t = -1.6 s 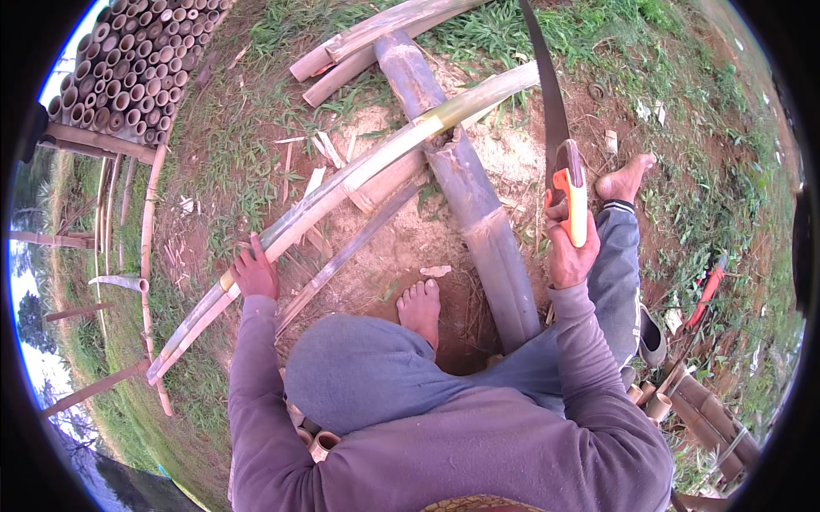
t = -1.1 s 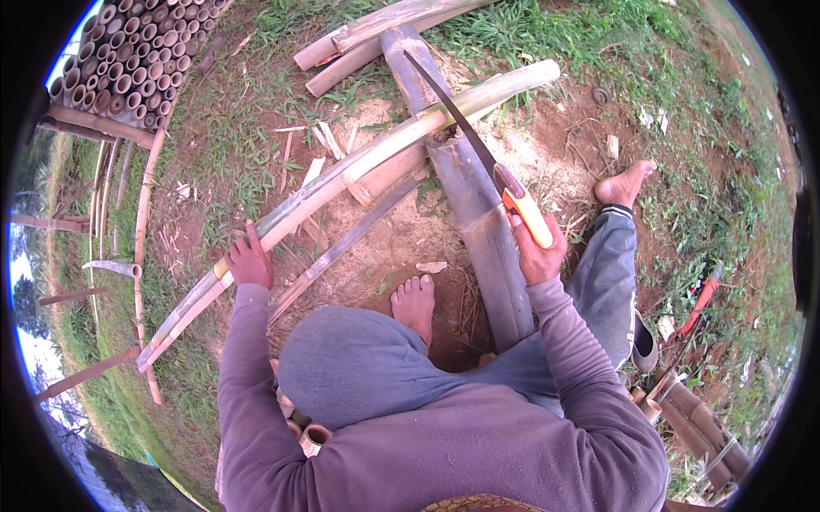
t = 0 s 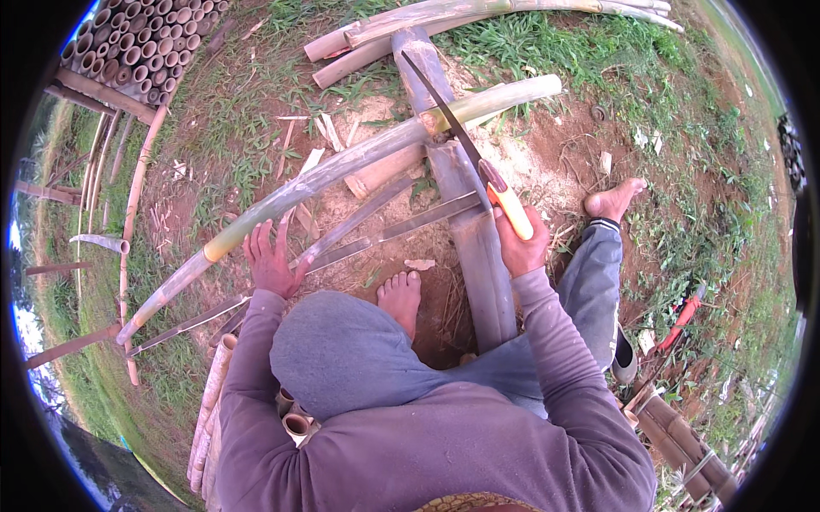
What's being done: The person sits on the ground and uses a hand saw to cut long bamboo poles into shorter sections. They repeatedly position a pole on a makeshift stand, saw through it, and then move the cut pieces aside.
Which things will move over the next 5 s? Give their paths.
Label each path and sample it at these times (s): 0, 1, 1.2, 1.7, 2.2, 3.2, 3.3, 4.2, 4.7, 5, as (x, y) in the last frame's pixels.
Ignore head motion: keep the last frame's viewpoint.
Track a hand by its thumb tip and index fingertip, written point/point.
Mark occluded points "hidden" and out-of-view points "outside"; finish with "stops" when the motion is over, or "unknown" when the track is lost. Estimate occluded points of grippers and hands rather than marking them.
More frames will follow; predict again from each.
hand saw with orange handle: (475, 154) (507, 142) (524, 173) (532, 189) (531, 163) (505, 169) (504, 169) (520, 211) (520, 214) (486, 114)
green bamboo pole: (320, 177) (344, 166) (343, 167) (341, 169) (290, 197) (314, 164) (314, 163) (319, 160) stops
left hand: (306, 255)/(282, 217) (328, 192)/(325, 163) (327, 192)/(326, 161) (329, 190)/(326, 164) (320, 189)/(320, 172) (384, 157)/(385, 119) (389, 155)/(388, 121) (404, 143)/(396, 127) stops
right hand: (498, 212)/(507, 218) (538, 198)/(542, 198) (557, 230)/(558, 229) (564, 251)/(565, 251) (569, 217)/(567, 223) (537, 234)/(546, 217) (536, 236)/(547, 216) (548, 275)/(560, 250) (547, 281)/(558, 254) (517, 175)/(524, 159)

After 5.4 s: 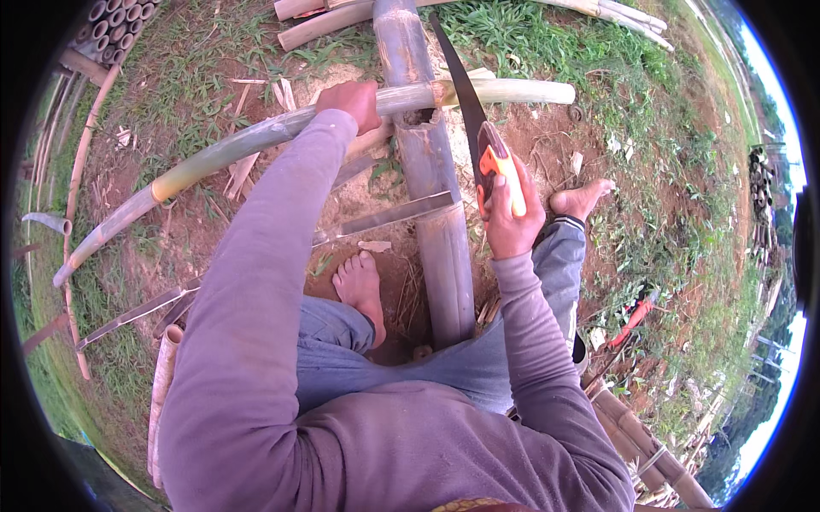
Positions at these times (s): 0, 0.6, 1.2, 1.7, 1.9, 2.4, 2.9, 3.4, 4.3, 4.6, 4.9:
hand saw with orange handle: (473, 118) (469, 97) (469, 109) (470, 103) (491, 209) (470, 101) (488, 185) (487, 185) (484, 184) (467, 99) (489, 209)
green bamboo pole: (277, 131) (277, 129) (266, 133) (264, 132) (258, 135) (277, 129) (270, 130) (265, 130) (258, 133) (260, 129) (255, 134)
right hand: (502, 190)/(513, 171) (493, 163)/(503, 148) (494, 178)/(504, 160) (493, 173)/(502, 156) (511, 281)/(523, 257) (488, 165)/(498, 150) (508, 258)/(513, 257) (503, 252)/(508, 250) (500, 255)/(504, 254) (479, 163)/(485, 163) (498, 280)/(503, 277)

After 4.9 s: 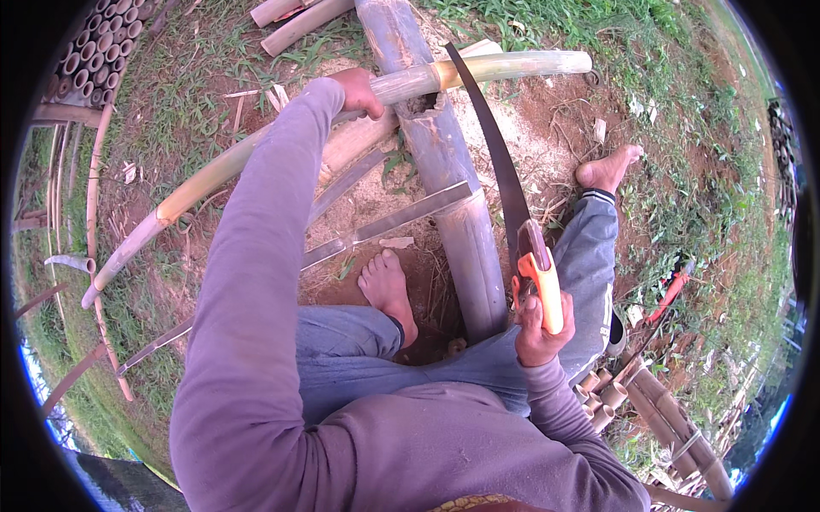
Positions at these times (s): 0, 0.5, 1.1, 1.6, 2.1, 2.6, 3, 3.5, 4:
hand saw with orange handle: (510, 198) (471, 70) (519, 186) (519, 184) (518, 183) (513, 180) (508, 165) (501, 150) (473, 68)
green bamboo pole: (256, 147) (270, 138) (272, 134) (272, 136) (269, 139) (266, 142) (260, 144) (257, 148) (243, 157)
left hand: (373, 117)/(370, 105) (373, 119)/(359, 89) (376, 107)/(371, 86) (379, 114)/(375, 86) (381, 115)/(372, 88) (378, 118)/(373, 94) stops
right hand: (526, 276)/(531, 272) (501, 124)/(514, 110) (546, 258)/(558, 229) (541, 260)/(556, 232) (545, 259)/(560, 231) (536, 246)/(551, 218) (536, 240)/(548, 214) (530, 224)/(542, 198) (499, 128)/(512, 108)

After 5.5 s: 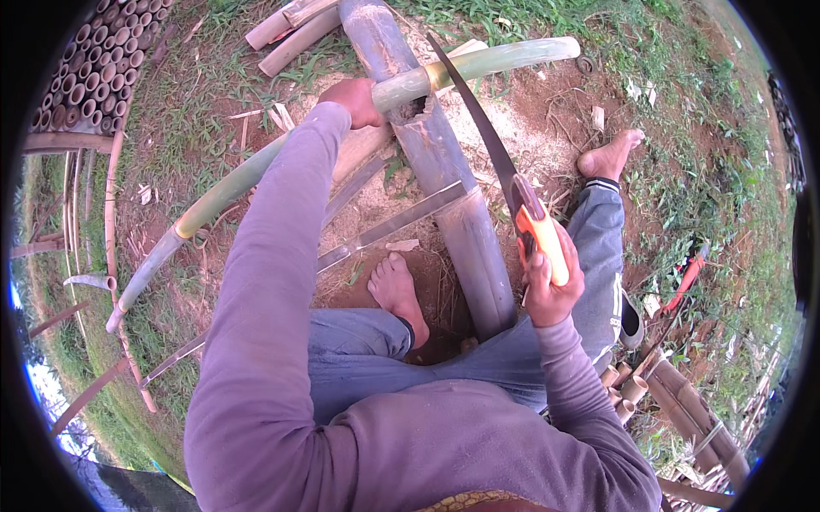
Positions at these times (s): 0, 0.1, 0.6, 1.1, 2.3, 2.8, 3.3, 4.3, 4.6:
hand saw with orange handle: (504, 164) (512, 185) (509, 180) (501, 165) (452, 71) (449, 60) (453, 66) (491, 85) (545, 133)
green bamboo pole: (269, 156) (271, 156) (270, 158) (270, 158) (255, 170) (242, 175) (223, 188) (215, 196) (219, 196)
right hand: (533, 239)/(550, 210) (538, 257)/(554, 227) (532, 248)/(548, 221) (523, 228)/(539, 202) (482, 129)/(500, 110) (473, 112)/(491, 95) (478, 128)/(493, 110) (507, 149)/(529, 130) (502, 182)/(527, 163)

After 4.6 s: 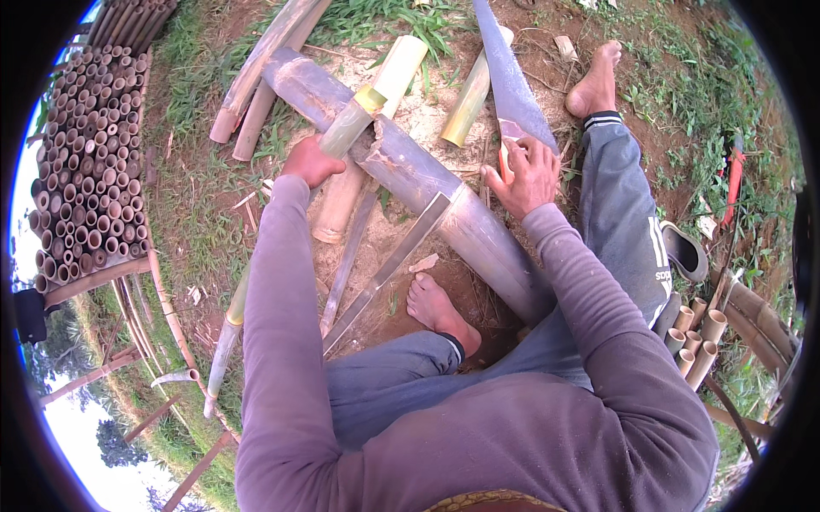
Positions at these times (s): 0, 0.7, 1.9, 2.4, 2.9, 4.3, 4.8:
hand saw with orange handle: (512, 92) (521, 111) stops
green bamboo pole: (243, 288) (340, 125) (263, 246) (248, 273) (255, 283) (430, 476) hidden
short green bamboo section: (474, 90) (488, 148) hidden hidden hidden hidden hidden
left hand: (339, 167)/(330, 150) (329, 160)/(310, 135) (265, 213)/(247, 195) (252, 256)/(247, 264) (242, 276)/(251, 272) (408, 484)/(423, 492) (288, 455)/(278, 466)
right hand: (488, 166)/(503, 135) (481, 170)/(475, 153) unknown

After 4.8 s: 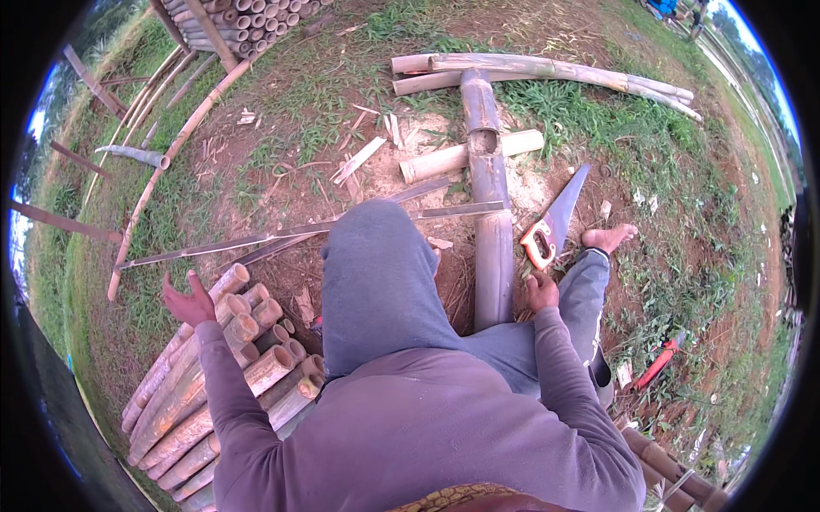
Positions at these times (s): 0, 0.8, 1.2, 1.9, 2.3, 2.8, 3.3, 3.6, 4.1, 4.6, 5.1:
long pale bamboo pole with orange patch: (570, 72) (531, 76) (520, 65) (558, 93) (574, 136) (568, 133) (506, 123) (425, 142) (418, 152) (400, 157) (367, 136)
left hand: (188, 279)/(166, 279) (414, 55)/(400, 63) (415, 44)/(406, 58) (459, 82)/(444, 80) (489, 167)/(483, 142) (498, 172)/(499, 149) (284, 193)/(298, 175) (209, 235)/(208, 206) (380, 185)/(381, 144) (393, 172)/(394, 142) (362, 151)/(369, 114)
right hand: (524, 274)/(530, 271) (500, 281)/(499, 284) (499, 280)/(498, 284) (501, 277)/(501, 280) (502, 269)/(501, 270) (499, 265)/(501, 263) (505, 270)/(507, 269) (508, 279)/(510, 279) (510, 286)/(516, 284) (512, 287)/(516, 287) (529, 269)/(530, 266)

